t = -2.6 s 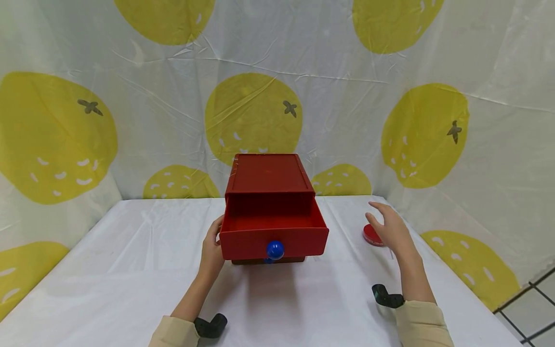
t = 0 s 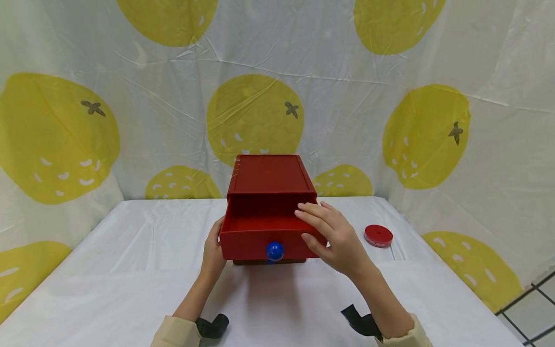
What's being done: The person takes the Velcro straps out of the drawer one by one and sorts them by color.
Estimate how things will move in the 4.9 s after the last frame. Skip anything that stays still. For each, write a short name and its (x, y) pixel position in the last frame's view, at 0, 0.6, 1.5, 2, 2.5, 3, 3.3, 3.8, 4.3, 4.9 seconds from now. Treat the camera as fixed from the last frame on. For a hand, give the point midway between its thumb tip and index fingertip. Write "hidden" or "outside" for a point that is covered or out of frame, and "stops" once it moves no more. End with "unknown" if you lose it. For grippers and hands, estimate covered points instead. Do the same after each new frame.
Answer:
red top drawer with blue knob: (273, 235) (272, 235) (273, 232) (273, 230) (273, 231) (274, 227) (272, 223) (272, 214) (273, 211) (273, 207)
right hand: (305, 227) (289, 238) (289, 235) (289, 234) (289, 234) (288, 230) (288, 224) stops

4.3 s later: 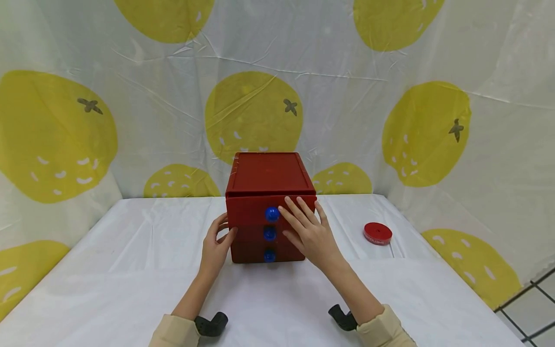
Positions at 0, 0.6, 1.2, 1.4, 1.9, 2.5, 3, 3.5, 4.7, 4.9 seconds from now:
right hand: (288, 221) (287, 221) (288, 221) (288, 221) (287, 222) (282, 224) (277, 231) (268, 240) stops

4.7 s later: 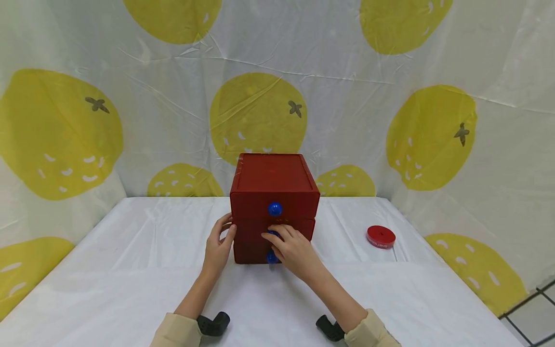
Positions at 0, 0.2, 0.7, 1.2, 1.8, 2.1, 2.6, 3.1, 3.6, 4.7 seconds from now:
red middle drawer with blue knob: (273, 232) (274, 232) (274, 233) (274, 235) (274, 238) (274, 241) (275, 243) (275, 245) (276, 249) (275, 260)
right hand: (273, 243) (272, 242) (274, 244) (274, 247) (274, 254) (275, 257) (276, 262) (276, 266) (277, 272) (278, 288)

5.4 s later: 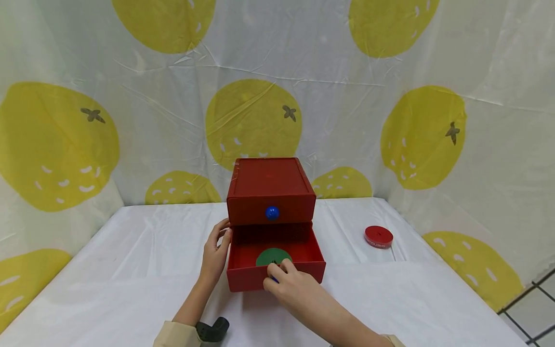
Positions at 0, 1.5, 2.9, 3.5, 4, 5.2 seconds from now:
right hand: (280, 295) (282, 249) (277, 265) (278, 270) (277, 264) (274, 267)

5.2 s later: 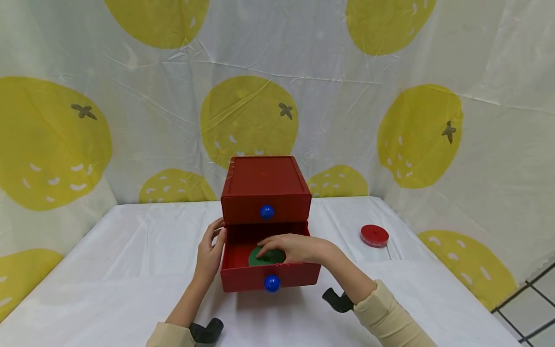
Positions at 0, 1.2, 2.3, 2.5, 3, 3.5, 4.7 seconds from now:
green Velcro strap roll: (267, 257) (272, 251) (290, 241) (295, 240) (307, 234) (318, 230) (355, 232)
right hand: (269, 267) (275, 258) (292, 247) (297, 246) (311, 242) (325, 239) (360, 239)

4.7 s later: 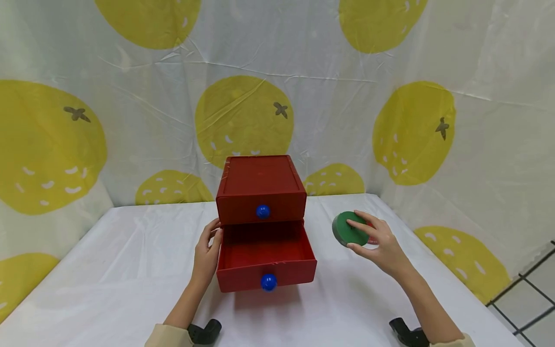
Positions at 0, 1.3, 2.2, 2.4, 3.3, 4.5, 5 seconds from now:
green Velcro strap roll: (350, 229) (373, 241) (380, 246) (382, 249) stops
right hand: (355, 237) (376, 243) (382, 248) (384, 250) (387, 253) (384, 252) (386, 245)

